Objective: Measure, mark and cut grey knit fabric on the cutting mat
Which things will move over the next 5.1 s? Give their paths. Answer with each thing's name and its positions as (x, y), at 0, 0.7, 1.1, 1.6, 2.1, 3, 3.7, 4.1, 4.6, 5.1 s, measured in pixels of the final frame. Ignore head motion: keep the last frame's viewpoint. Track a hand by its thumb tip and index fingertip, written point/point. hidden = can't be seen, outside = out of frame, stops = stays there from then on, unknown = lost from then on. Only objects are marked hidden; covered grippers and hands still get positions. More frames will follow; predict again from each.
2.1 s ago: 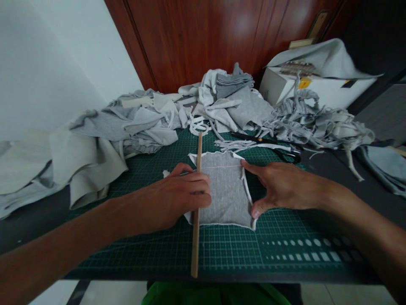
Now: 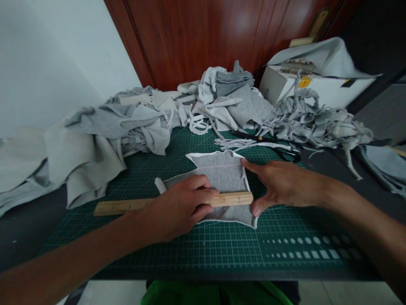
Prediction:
wooden ruler: (176, 203) (178, 206) (180, 208) (208, 208) (221, 187) (223, 192) (211, 197) (209, 201) stops
left hand: (211, 207)/(218, 205) (218, 230)/(231, 211) (222, 230)/(233, 216) (198, 227)/(221, 203) (204, 208)/(217, 177) (200, 209)/(216, 180) (192, 209)/(201, 194) (175, 200)/(184, 204) (169, 200)/(175, 209) (175, 210)/(175, 203)
right hand: (247, 213)/(241, 160) (248, 213)/(234, 167) (249, 217)/(241, 208) (229, 214)/(228, 206) (239, 195)/(237, 179) (248, 195)/(250, 193) (219, 212)/(215, 199) (219, 208)/(216, 201) (222, 206)/(215, 198) (224, 206)/(217, 194)

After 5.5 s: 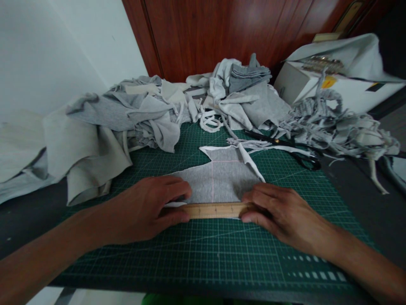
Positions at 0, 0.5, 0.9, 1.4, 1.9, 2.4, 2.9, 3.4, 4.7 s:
wooden ruler: (228, 210) (227, 210) (223, 217) (224, 216) (227, 207) (229, 206) (230, 208) (234, 207) (234, 204)
left hand: (188, 215)/(182, 210) (180, 218)/(185, 206) (164, 205)/(152, 215) (145, 209)/(171, 213) (128, 210)/(150, 220) (129, 218)/(147, 221) (194, 195)/(194, 205) (232, 213)/(237, 220) (230, 207)/(237, 216)
right hand: (242, 217)/(244, 210) (245, 218)/(246, 211) (247, 224)/(255, 216) (246, 222)/(254, 214) (245, 213)/(254, 209) (246, 214)/(255, 210) (246, 216)/(258, 213) (264, 195)/(264, 198) (295, 242)/(274, 223)

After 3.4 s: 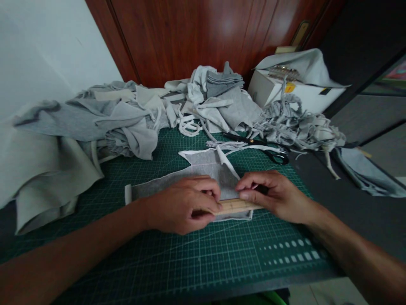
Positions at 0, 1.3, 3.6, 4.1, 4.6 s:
left hand: (211, 215)/(216, 222) (210, 210)/(216, 218) (203, 211)/(218, 224) (209, 212)/(218, 221) (206, 209)/(215, 218)
right hand: (238, 194)/(239, 197) (269, 234)/(251, 220) unknown

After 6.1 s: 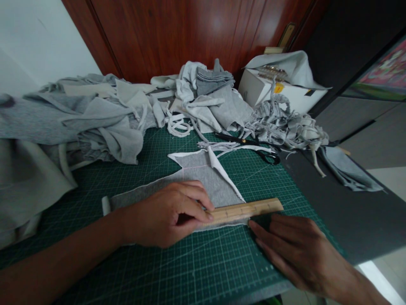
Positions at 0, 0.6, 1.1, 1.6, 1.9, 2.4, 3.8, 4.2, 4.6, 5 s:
wooden ruler: (206, 219) (207, 221) (205, 220) (206, 221) (204, 223) (204, 224) (202, 223) (201, 223) (200, 223) (198, 223)
pink tailor's chalk: hidden hidden hidden (242, 215) (208, 232) (185, 242) (194, 238) (215, 230) (227, 228) (243, 225)
left hand: (202, 221)/(212, 230) (208, 218)/(210, 228) (207, 215)/(210, 230) (205, 217)/(210, 228) (206, 219)/(200, 227) (199, 218)/(192, 230) (196, 211)/(194, 229) (201, 211)/(199, 228) (201, 212)/(201, 227) (202, 212)/(202, 226)
right hand: (263, 243)/(248, 228) (263, 245)/(245, 233) (262, 244)/(247, 231) (255, 229)/(224, 208) (216, 230)/(199, 234) (200, 244)/(185, 249) (209, 249)/(197, 249) (232, 238)/(214, 242) (250, 230)/(231, 238) (264, 227)/(246, 231)

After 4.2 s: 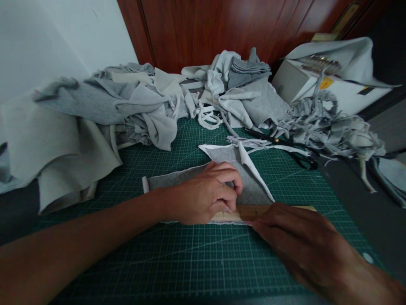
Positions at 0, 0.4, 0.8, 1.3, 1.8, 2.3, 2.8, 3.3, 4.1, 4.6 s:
pink tailor's chalk: (249, 223) (261, 224) (277, 223) (243, 222) (255, 223) (272, 222) hidden hidden (256, 163) hidden
right hand: (269, 235)/(248, 234) (287, 231)/(267, 234) (303, 231)/(282, 230) (256, 227)/(245, 230) (270, 224)/(255, 228) (290, 226)/(270, 226) unknown

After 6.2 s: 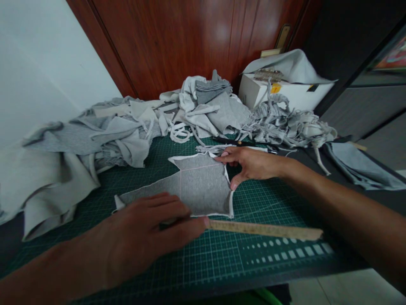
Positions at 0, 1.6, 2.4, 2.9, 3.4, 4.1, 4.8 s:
wooden ruler: (225, 225) hidden (210, 194) (208, 199) (202, 202) (201, 204) (202, 207)
grey knit fabric piece with chalk lines: (193, 188) (193, 185) (192, 191) (193, 190) (190, 190) (184, 189) (184, 189)
right hand: (229, 190)/(211, 163) (231, 188)/(222, 178) (222, 192)/(216, 169) (224, 192)/(213, 163) (222, 190)/(209, 161) (229, 151)/(219, 143) (224, 154)/(213, 153)

